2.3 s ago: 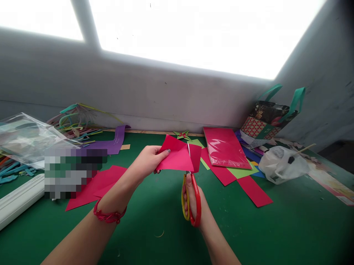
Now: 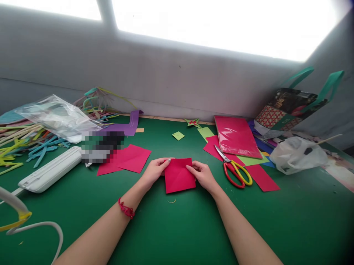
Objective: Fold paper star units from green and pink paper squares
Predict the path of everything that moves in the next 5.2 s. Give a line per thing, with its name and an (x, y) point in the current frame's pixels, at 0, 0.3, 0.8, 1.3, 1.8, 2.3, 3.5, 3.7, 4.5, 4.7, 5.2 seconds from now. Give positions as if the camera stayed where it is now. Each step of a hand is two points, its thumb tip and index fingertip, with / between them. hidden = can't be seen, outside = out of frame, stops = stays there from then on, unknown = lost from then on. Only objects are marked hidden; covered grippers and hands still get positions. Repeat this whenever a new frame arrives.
pink paper square: (180, 175) (182, 176) (180, 169) (183, 173) (183, 162) (189, 159) (182, 169) stops
left hand: (171, 159)/(175, 159) (171, 160)/(175, 161) (170, 160)/(171, 161) (175, 178)/(179, 171) (174, 167)/(174, 170) (183, 170)/(180, 173) (177, 163)/(178, 163) (178, 163)/(179, 163) (176, 163)/(179, 166) stops
right hand: (189, 165)/(186, 167) (192, 164)/(187, 166) (192, 166)/(190, 167) (195, 168)/(191, 170) (201, 158)/(192, 159) (190, 165)/(192, 154) (190, 165)/(190, 161) stops

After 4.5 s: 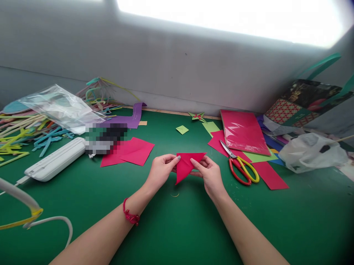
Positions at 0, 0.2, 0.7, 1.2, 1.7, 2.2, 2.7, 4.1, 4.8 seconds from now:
pink paper square: (185, 164) (185, 164) (185, 165) (185, 165) (184, 166) (184, 165) (184, 163) (188, 156) (185, 155)
left hand: (181, 157)/(183, 160) (181, 157)/(182, 161) (179, 157)/(182, 162) (179, 158)/(181, 163) (180, 157)/(180, 162) (178, 157)/(178, 162) (178, 156)/(180, 160) (180, 153)/(181, 158) (177, 151)/(178, 157)
right hand: (195, 160)/(194, 157) (196, 160)/(195, 157) (196, 160)/(195, 157) (200, 159)/(199, 160) (201, 158)/(200, 162) (203, 157)/(200, 158) (208, 154)/(200, 154) (188, 163)/(179, 162) (180, 169)/(178, 171)

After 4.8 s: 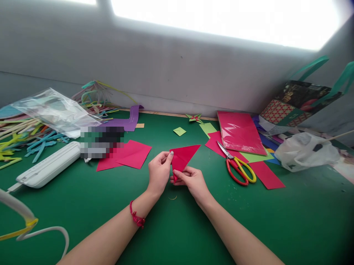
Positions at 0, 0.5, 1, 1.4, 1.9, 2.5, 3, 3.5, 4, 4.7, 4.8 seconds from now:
pink paper square: (182, 157) (181, 153) (180, 152) (179, 151) (183, 155) (185, 166) (183, 166) (182, 171) (181, 171) (182, 163) (182, 163)
left hand: (173, 153)/(175, 159) (171, 151)/(173, 154) (170, 151)/(172, 154) (170, 151)/(172, 154) (175, 152)/(177, 156) (182, 157)/(184, 160) (179, 157)/(180, 160) (180, 159)/(182, 163) (180, 158)/(181, 160) (186, 169)/(185, 168) (186, 169)/(186, 167)
right hand: (177, 171)/(175, 173) (177, 170)/(176, 175) (179, 168)/(171, 174) (178, 168)/(173, 174) (180, 168)/(177, 172) (197, 158)/(193, 161) (205, 155)/(198, 163) (197, 164)/(193, 167) (196, 164)/(192, 167) (196, 161)/(192, 163) (197, 161)/(193, 163)

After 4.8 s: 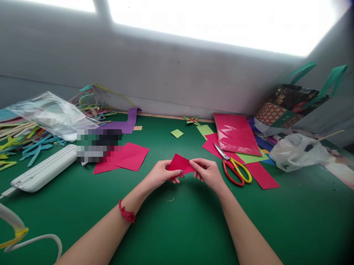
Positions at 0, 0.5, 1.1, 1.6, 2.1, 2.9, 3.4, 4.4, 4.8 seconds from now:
pink paper square: (179, 164) (179, 162) (188, 155) (186, 156) (182, 159) (182, 155) (178, 157) (182, 159) (179, 167)
left hand: (183, 171)/(183, 168) (182, 172)/(182, 170) (172, 163)/(171, 165) (170, 155)/(173, 160) (178, 162)/(178, 168) (183, 165)/(186, 166) (181, 163)/(183, 169) (177, 161)/(179, 167) (177, 161)/(179, 163)
right hand: (194, 162)/(190, 164) (193, 161)/(189, 163) (203, 155)/(199, 156) (201, 156)/(196, 157) (195, 159)/(191, 160) (193, 159)/(192, 160) (189, 162)/(188, 164) (193, 161)/(192, 163) (194, 162)/(190, 164)

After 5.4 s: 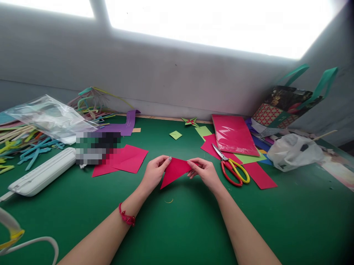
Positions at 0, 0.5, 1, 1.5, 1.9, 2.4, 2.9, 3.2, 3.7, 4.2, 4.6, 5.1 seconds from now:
pink paper square: (175, 169) (179, 163) (179, 163) (180, 163) (185, 157) (188, 155) (184, 156) (184, 155) (184, 156) (186, 156) (186, 158) (181, 166)
left hand: (171, 159)/(174, 162) (181, 167)/(182, 165) (184, 170)/(182, 170) (183, 171)/(183, 171) (180, 168)/(178, 170) (178, 165)/(178, 167) (176, 163)/(175, 169) (174, 161)/(175, 167) (173, 158)/(176, 167) (174, 161)/(179, 164) (176, 167)/(180, 161) (178, 167)/(179, 167)
right hand: (191, 163)/(188, 164) (197, 159)/(193, 164) (187, 163)/(189, 183) (195, 159)/(189, 174) (196, 158)/(191, 173) (199, 157)/(191, 170) (204, 156)/(197, 168) (200, 156)/(194, 163) (197, 158)/(196, 162) (199, 157)/(201, 164) (199, 157)/(199, 163) (197, 158)/(191, 162)

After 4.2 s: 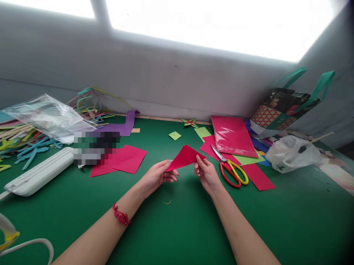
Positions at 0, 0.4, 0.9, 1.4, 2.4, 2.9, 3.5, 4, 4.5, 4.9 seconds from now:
pink paper square: (185, 157) (185, 159) (179, 167) (179, 170) (178, 165) (179, 159) (178, 159) (174, 161) (174, 164) (179, 160)
left hand: (173, 161)/(177, 165) (175, 167)/(179, 161) (176, 168)/(178, 168) (174, 168)/(176, 170) (168, 162)/(168, 161) (167, 157)/(171, 166) (174, 167)/(172, 166) (176, 171)/(176, 165) (177, 171)/(177, 169) (174, 167)/(170, 173)
right hand: (198, 158)/(199, 165) (197, 157)/(198, 164) (195, 158)/(190, 162) (191, 167)/(186, 167) (198, 158)/(193, 158) (194, 164)/(192, 163) (191, 164)/(191, 153) (183, 169)/(182, 164) (181, 166)/(179, 169) (193, 160)/(189, 163)

